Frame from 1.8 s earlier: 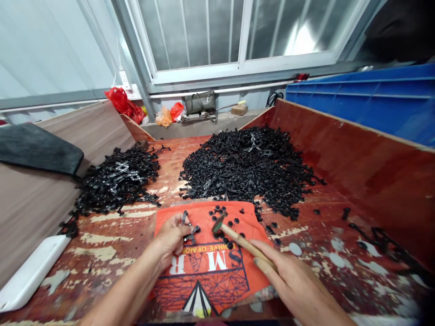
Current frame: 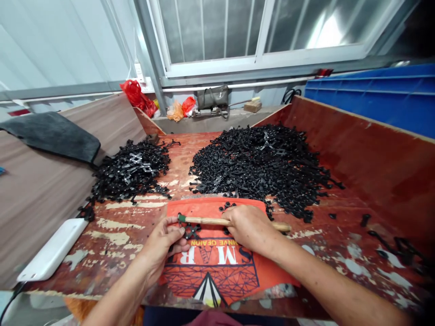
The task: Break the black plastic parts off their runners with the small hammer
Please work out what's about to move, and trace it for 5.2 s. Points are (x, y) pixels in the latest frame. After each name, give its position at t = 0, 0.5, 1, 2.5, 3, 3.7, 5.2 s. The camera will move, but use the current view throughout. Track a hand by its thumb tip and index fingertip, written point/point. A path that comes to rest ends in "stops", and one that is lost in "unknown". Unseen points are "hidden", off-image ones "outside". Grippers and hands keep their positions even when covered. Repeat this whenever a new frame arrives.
small hammer with green head and wooden handle: (219, 222) (217, 221) (215, 212) (244, 255) (243, 252) (264, 264) (247, 248)
black plastic runner with round parts: (186, 232) (186, 231) (176, 235) (191, 232) (193, 234) (202, 263) (191, 248)
left hand: (188, 229)/(178, 221) (186, 232)/(185, 227) (181, 237)/(175, 244) (202, 231)/(195, 224) (202, 223)/(195, 224) (202, 260)/(195, 236) (193, 230)/(191, 246)
right hand: (234, 225)/(231, 230) (233, 225)/(228, 225) (225, 218)/(224, 219) (260, 275)/(245, 261) (262, 270)/(249, 264) (220, 261)/(212, 264) (260, 257)/(265, 257)

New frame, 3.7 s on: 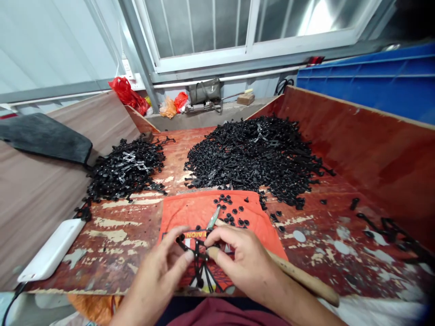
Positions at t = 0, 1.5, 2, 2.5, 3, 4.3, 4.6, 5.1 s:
small hammer with green head and wooden handle: (253, 249) (240, 237) (235, 232) (226, 234) (223, 235) hidden (255, 222) (261, 224)
black plastic runner with round parts: (194, 253) (185, 241) (188, 240) (186, 244) (187, 243) hidden hidden hidden
black plastic runner with round parts: hidden hidden hidden hidden hidden hidden (215, 170) (203, 201)
left hand: (193, 250)/(187, 229) (186, 223)/(185, 239) (192, 222)/(184, 239) (191, 223)/(184, 241) (189, 222)/(186, 241) (140, 140)/(133, 141) (217, 171)/(215, 169) (212, 188)/(209, 188)
right hand: (212, 249)/(204, 253) (252, 245)/(256, 244) (247, 240)/(226, 223) (240, 243)/(220, 224) (242, 243)/(225, 223) unknown

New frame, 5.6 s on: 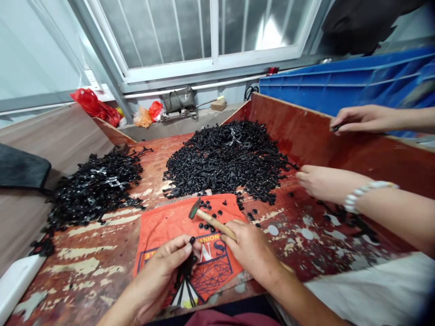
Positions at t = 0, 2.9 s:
small hammer with green head and wooden handle: (220, 226) (257, 239)
left hand: (195, 245)/(197, 248) (186, 244)/(191, 257)
right hand: (226, 235)/(227, 240) (255, 256)/(251, 259)

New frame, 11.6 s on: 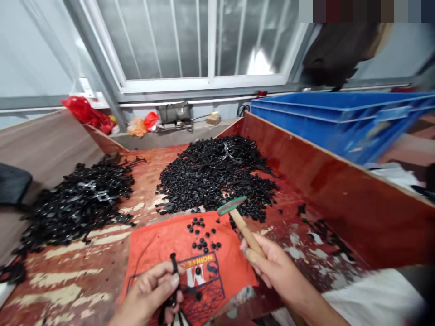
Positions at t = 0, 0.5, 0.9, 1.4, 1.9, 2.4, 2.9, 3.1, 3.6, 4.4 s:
small hammer with green head and wooden handle: (248, 235) (228, 241) (235, 254) (234, 263) (239, 273) (240, 290) (241, 291) (240, 291) (238, 277) (235, 267)
black plastic runner with round parts: (173, 285) (173, 278) (180, 280) (182, 282) (182, 274) (182, 267) (185, 267) (185, 267) (184, 270) (188, 265)
left hand: (181, 274)/(178, 274) (175, 278)/(181, 271) (183, 271)/(185, 269) (183, 272)/(191, 284) unknown
right hand: (244, 246)/(243, 250) (224, 255)/(226, 257) (237, 263)/(238, 272) (237, 275)/(238, 285) (244, 287)/(248, 299) (253, 302)/(245, 304) (252, 302)/(244, 302) (253, 302)/(246, 304) (251, 292)/(231, 262) (249, 279)/(229, 254)

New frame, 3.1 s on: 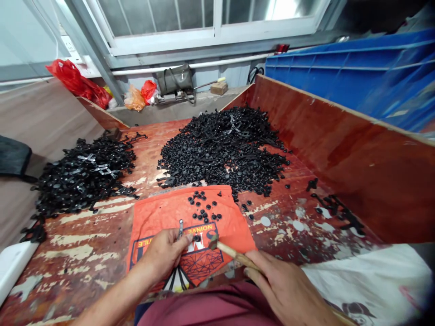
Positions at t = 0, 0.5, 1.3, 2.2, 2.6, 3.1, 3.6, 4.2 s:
small hammer with green head and wooden handle: (238, 257) (236, 245) (233, 237) (230, 241) (231, 242) (231, 242) (232, 238) (221, 214)
black plastic runner with round parts: (184, 235) (183, 238) (186, 234) (188, 227) stops
left hand: (196, 233)/(182, 249) (195, 236)/(187, 250) (187, 225)/(186, 237) (188, 214)/(179, 228) stops
right hand: (250, 267)/(243, 269) (249, 259)/(230, 232) (247, 248)/(228, 224) (242, 249)/(223, 227) (243, 249)/(224, 228) (243, 251)/(225, 228) (243, 246)/(225, 225) (231, 226)/(213, 204)

